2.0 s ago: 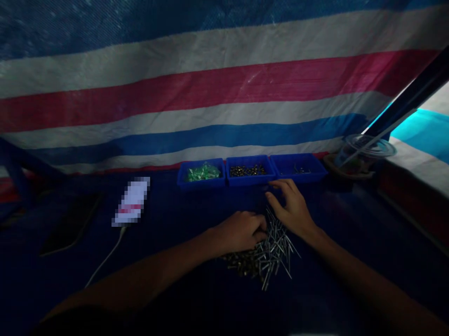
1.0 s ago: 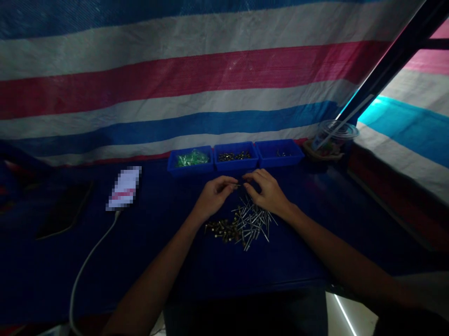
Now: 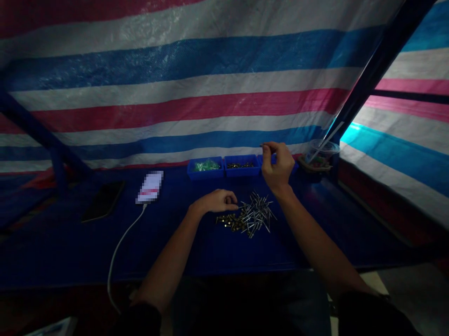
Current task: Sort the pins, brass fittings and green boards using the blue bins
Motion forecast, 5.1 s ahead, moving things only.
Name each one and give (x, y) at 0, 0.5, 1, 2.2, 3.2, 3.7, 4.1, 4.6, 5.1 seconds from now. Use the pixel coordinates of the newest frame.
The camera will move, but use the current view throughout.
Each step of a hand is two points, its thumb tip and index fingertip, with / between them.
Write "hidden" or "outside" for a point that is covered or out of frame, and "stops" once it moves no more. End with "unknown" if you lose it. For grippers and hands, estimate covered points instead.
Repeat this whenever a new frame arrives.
small metal pin: hidden hidden hidden (237, 184) (269, 144) hidden hidden hidden hidden
small metal pin: hidden hidden hidden hidden hidden (238, 186) (269, 151) hidden hidden
small brass fitting: hidden hidden hidden hidden hidden hidden hidden (236, 185) (271, 143)
left hand: (238, 208)/(237, 204) (238, 214)/(241, 210) (237, 197)/(237, 198) (235, 181)/(234, 190) (243, 202)/(245, 200) (236, 182)/(236, 193) (244, 208)/(246, 205) (235, 184)/(237, 186) (248, 210)/(251, 208)
right hand: (261, 151)/(258, 149) (245, 181)/(245, 177) (240, 187)/(238, 185) (239, 189)/(238, 185) (269, 153)/(269, 145) (242, 189)/(241, 190) (273, 158)/(271, 156) (239, 188)/(238, 185) (266, 150)/(264, 146)

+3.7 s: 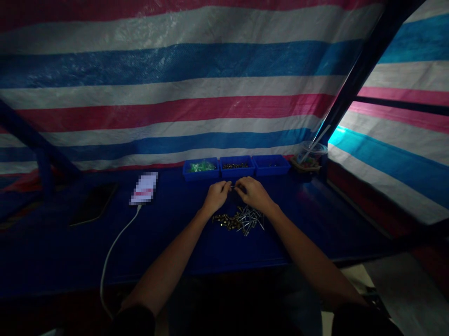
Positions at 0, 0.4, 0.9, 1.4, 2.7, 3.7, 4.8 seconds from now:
small metal pin: (232, 186) (263, 151) hidden hidden hidden hidden hidden
small brass fitting: hidden hidden (231, 184) (264, 143) hidden hidden hidden
left hand: (231, 182)/(231, 192) (238, 207)/(240, 203) (230, 183)/(232, 186) (242, 209)/(245, 206) (236, 207)/(236, 202) (230, 187)/(229, 180) (231, 179)/(229, 188)
right hand: (236, 189)/(236, 189) (266, 158)/(264, 156) (233, 187)/(233, 184) (259, 150)/(257, 147) (256, 150)/(258, 146) (233, 186)/(233, 187) (231, 181)/(229, 180)

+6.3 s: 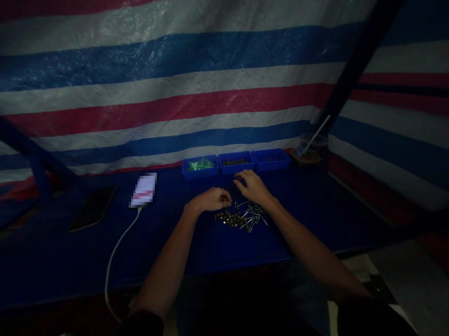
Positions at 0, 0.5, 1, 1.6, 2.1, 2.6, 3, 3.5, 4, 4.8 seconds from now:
small brass fitting: hidden (227, 183) (257, 144) hidden hidden hidden hidden hidden hidden hidden
small metal pin: hidden hidden hidden (230, 186) (268, 146) hidden hidden hidden hidden hidden
long silver pin: hidden hidden hidden hidden hidden (238, 183) (240, 171) hidden hidden hidden
left hand: (229, 203)/(232, 204) (227, 186)/(225, 182) (231, 193)/(238, 193) (228, 184)/(228, 191) (244, 199)/(240, 197) (232, 181)/(235, 186) (235, 182)/(234, 187) (228, 196)/(231, 199) (232, 192)/(233, 188) (230, 181)/(229, 190)
right hand: (235, 181)/(234, 179) (231, 188)/(228, 185) (257, 150)/(254, 149) (234, 185)/(233, 184) (266, 151)/(265, 150) (243, 180)/(240, 180) (249, 169)/(248, 170) (248, 174)/(246, 168) (263, 158)/(261, 156) (233, 188)/(233, 182)

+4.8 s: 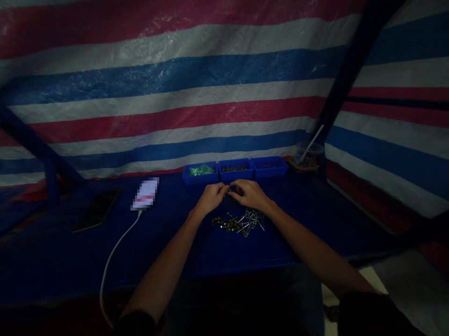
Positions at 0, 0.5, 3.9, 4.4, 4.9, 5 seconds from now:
small brass fitting: (230, 188) (264, 145) hidden hidden hidden hidden
left hand: (227, 186)/(226, 195) (234, 199)/(234, 199) unknown
right hand: (230, 193)/(229, 187) (256, 148)/(255, 140) (245, 179)/(243, 176) (230, 212)/(226, 199) (225, 212)/(222, 213) (228, 202)/(224, 203)

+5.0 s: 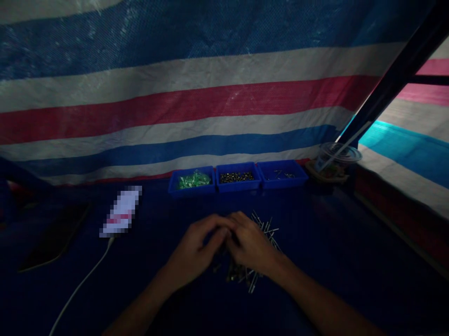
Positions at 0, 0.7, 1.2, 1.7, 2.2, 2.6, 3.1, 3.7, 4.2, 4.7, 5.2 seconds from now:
small brass fitting: hidden hidden hidden hidden hidden hidden hidden (235, 203) (235, 203) (234, 184) (233, 168)
left hand: (227, 241)/(238, 242) (230, 188)/(236, 182) (231, 243)/(236, 249) (241, 147)/(236, 155) (228, 143)/(233, 160) (228, 155)/(229, 164) (230, 159)/(231, 167) (237, 168)/(240, 170) (228, 162)/(230, 166) (229, 168)/(228, 168) (231, 165)/(237, 166)
right hand: (228, 236)/(223, 237) (271, 134)/(267, 129) (255, 158)/(247, 154) (238, 159)/(235, 158) (248, 149)/(244, 154) (216, 238)/(214, 227) (218, 220)/(213, 223) (237, 177)/(233, 181) (237, 160)/(235, 173) (245, 218)/(236, 214) (237, 180)/(234, 180)

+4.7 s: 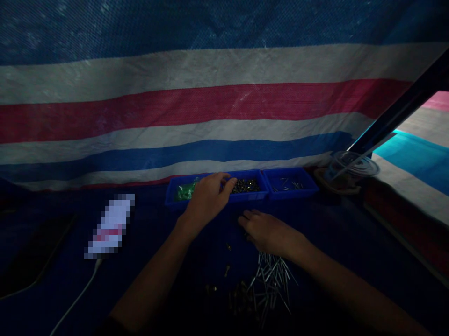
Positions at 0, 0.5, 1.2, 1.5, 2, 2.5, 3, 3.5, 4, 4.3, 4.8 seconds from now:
small brass fitting: (247, 208) (245, 187) (266, 162) (251, 172) hidden hidden hidden hidden hidden hidden hidden
small brass fitting: (229, 247) (229, 247) (234, 217) (236, 204) (239, 184) (235, 185) (244, 164) hidden hidden hidden hidden
small brass fitting: (227, 271) (227, 271) (227, 271) (227, 271) (227, 271) (227, 271) (227, 271) (228, 241) (229, 211) (245, 189) (240, 187)
left hand: (235, 180)/(233, 178) (240, 179)/(246, 178) (231, 258)/(234, 242) (228, 244)/(232, 244) (239, 183)/(237, 178) (232, 185)/(232, 181) (232, 182)/(234, 182) (230, 182)/(233, 182) (233, 183)/(236, 183) (247, 196)/(247, 186) (236, 185)/(239, 188)
right hand: (251, 234)/(241, 229) (247, 198)/(243, 196) (269, 155)/(264, 162) (254, 168)/(254, 173) (240, 180)/(241, 187) (239, 188)/(235, 187) (249, 174)/(250, 166) (229, 275)/(218, 270) (231, 217)/(229, 217) (244, 183)/(247, 193) (238, 197)/(236, 199)

